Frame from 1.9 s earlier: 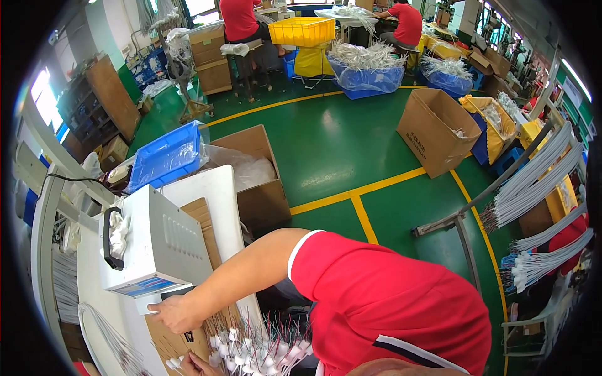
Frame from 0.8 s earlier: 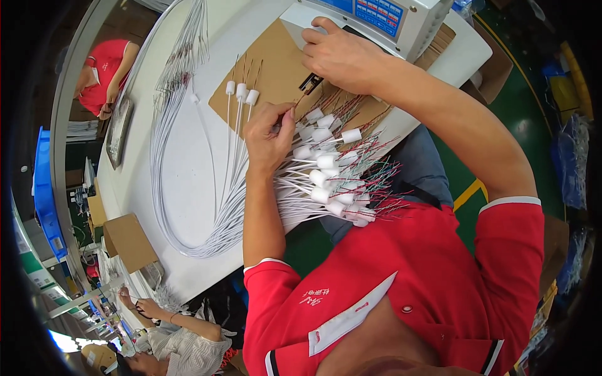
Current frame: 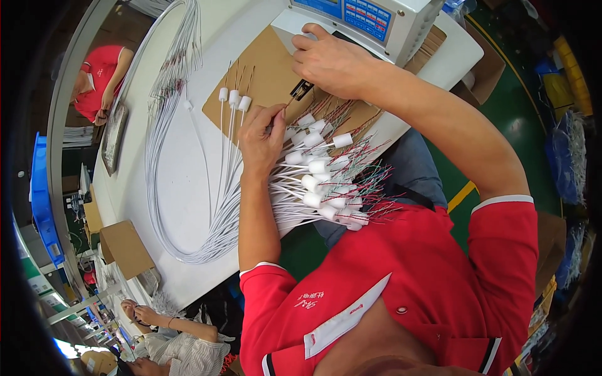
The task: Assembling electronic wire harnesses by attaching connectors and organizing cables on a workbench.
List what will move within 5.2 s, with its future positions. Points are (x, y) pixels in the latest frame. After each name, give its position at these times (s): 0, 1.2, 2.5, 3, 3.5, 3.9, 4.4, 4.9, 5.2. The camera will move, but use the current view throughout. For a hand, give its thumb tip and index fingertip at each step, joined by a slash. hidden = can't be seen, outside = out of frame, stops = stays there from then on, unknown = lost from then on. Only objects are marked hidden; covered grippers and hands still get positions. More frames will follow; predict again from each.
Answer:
white cable with cylindrical core: (267, 128) (270, 126) (273, 127) (267, 126) (272, 133) (286, 138) (278, 134) hidden hidden
white cable with cylindrical core: (245, 103) (245, 103) (245, 103) (245, 103) (245, 103) (245, 103) (247, 102) (266, 117) (270, 123)
black test clamp: (301, 90) (299, 87) (297, 89) (298, 90) (287, 94) stops
left hand: (281, 113)/(283, 106) (285, 110)/(284, 107) (288, 107)/(289, 100) (283, 112)/(283, 105) (278, 134)/(275, 122) (283, 142)/(283, 134) (249, 121)/(242, 114) (278, 115)/(258, 95) (279, 117)/(271, 102)
right hand: (317, 70)/(312, 68) (317, 72)/(306, 56) (319, 80)/(307, 63) (319, 82)/(308, 65) (321, 69)/(318, 68) (331, 71)/(315, 64) (306, 118)/(291, 105) (301, 139)/(302, 119) (305, 92)/(303, 70)

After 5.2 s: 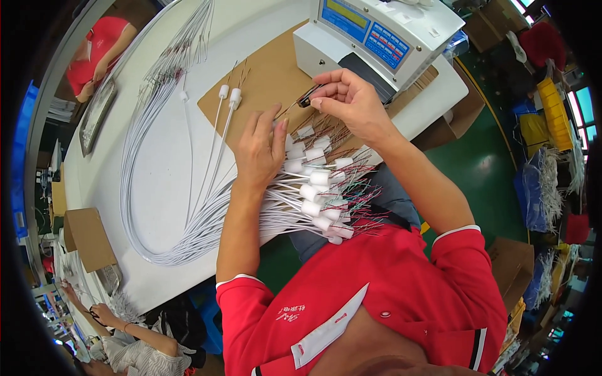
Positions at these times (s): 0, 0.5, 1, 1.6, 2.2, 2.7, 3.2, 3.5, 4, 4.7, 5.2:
white cable with cylindrical core: (273, 126) (274, 125) (276, 126) (268, 143) (253, 129) (261, 133) stops
left hand: (283, 121)/(278, 105) (286, 121)/(283, 107) (284, 120)/(284, 109) (283, 135)/(285, 139) (274, 119)/(271, 121) (284, 126)/(285, 128) (281, 123)/(281, 118) (284, 123)/(284, 118) (282, 122)/(282, 116) stops
right hand: (314, 101)/(315, 82) (311, 93)/(313, 75) (304, 89)/(309, 73) (302, 102)/(307, 90) (275, 112)/(274, 89) (270, 120)/(265, 98) (312, 82)/(306, 65) (332, 86)/(323, 79) (328, 83)/(322, 81) (327, 85)/(321, 82) (326, 84)/(317, 67)

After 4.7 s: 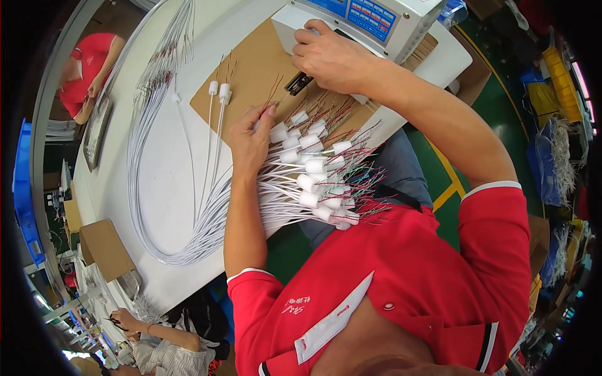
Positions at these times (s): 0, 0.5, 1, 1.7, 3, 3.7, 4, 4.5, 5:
white cable with cylindrical core: (258, 124) (257, 123) (262, 121) (254, 118) (264, 121) (266, 118) (272, 116) (266, 124) (268, 123)
left hand: (272, 110)/(272, 105) (272, 109)/(272, 105) (277, 107)/(276, 103) (267, 103)/(267, 97) (276, 107)/(276, 102) (280, 107)/(276, 103) (286, 107)/(278, 97) (275, 121)/(269, 113) (272, 131)/(266, 120)
right hand: (317, 66)/(310, 64) (314, 66)/(302, 50) (310, 69)/(300, 51) (319, 79)/(308, 64) (312, 66)/(307, 64) (310, 76)/(298, 50) (311, 79)/(298, 53) (303, 76)/(290, 48) (323, 71)/(320, 65)

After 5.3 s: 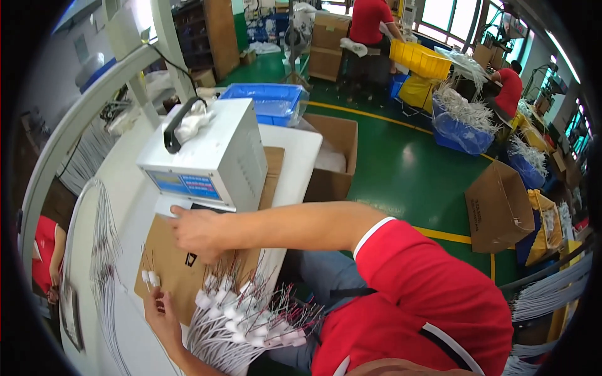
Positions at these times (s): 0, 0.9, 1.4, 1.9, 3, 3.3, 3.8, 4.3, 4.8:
white cable with cylindrical core: (152, 277) (152, 277) (149, 277) (177, 295) (181, 296) (178, 296) (183, 303) (185, 308) (175, 302)
left hand: (168, 296)/(158, 288) (161, 308)/(157, 303) (161, 292)/(159, 291) (196, 281)/(176, 269) (192, 282)/(183, 272) (190, 282)/(186, 272) (187, 288)/(201, 282) (197, 289)/(210, 290) (191, 281)/(192, 280)
right hand: (205, 249)/(198, 240) (214, 328)/(207, 305) (227, 314)/(212, 288) (192, 266)/(190, 262) (193, 250)/(188, 238) (190, 253)/(185, 238) (191, 256)/(181, 240) (201, 277)/(186, 267) (206, 264)/(200, 255)

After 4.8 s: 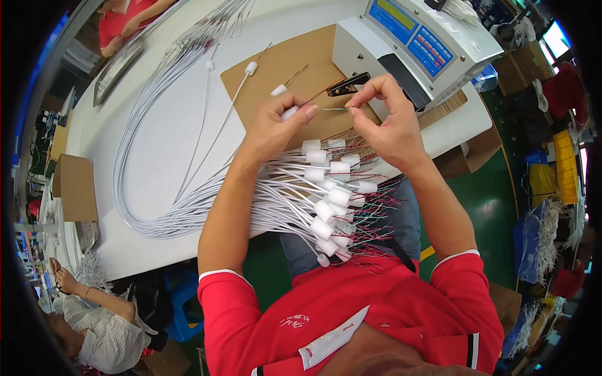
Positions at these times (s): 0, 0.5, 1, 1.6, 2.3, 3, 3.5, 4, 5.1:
white cable with cylindrical core: (290, 114) (294, 115) (302, 124) (290, 113) (287, 113) (286, 113) (285, 110) (287, 105) (295, 113)
left hand: (313, 110)/(311, 110) (317, 112)/(312, 110) (324, 123)/(324, 124) (306, 103)/(307, 103) (306, 103)/(306, 103) (306, 102)/(305, 104) (307, 99)/(309, 103) (301, 96)/(303, 96) (305, 105)/(307, 101)
right hand: (354, 111)/(360, 98) (317, 106)/(318, 78) (322, 100)/(319, 73) (365, 90)/(360, 78) (360, 81)/(356, 79) (359, 69)/(356, 55) (358, 84)/(357, 64) (359, 99)/(359, 81) (354, 80)/(352, 81)

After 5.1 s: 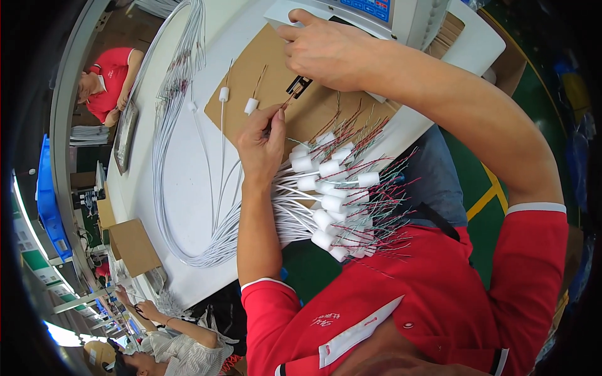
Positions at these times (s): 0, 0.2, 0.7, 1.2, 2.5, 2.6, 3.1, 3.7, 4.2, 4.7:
white cable with cylindrical core: (267, 130) (269, 128) (266, 131) (269, 128) (280, 146) (290, 144) stops
white cable with cylindrical core: (251, 106) (251, 106) (251, 106) (251, 106) (251, 106) (249, 108) (247, 109) (260, 129) (264, 127) (264, 125)
left hand: (279, 113)/(281, 106) (280, 111)/(282, 104) (282, 112)/(276, 102) (288, 108)/(283, 100) (269, 130)/(269, 119) (259, 119)/(249, 109) (258, 119)/(233, 95) (275, 115)/(257, 95) (277, 115)/(259, 97) (270, 116)/(266, 102)
right hand: (316, 63)/(316, 63) (313, 63)/(315, 63) (310, 67)/(300, 48) (309, 71)/(298, 48) (322, 65)/(316, 58) (329, 67)/(320, 56) (307, 111)/(306, 93) (294, 84)/(289, 63) (287, 82)/(285, 61) (282, 74)/(284, 51)

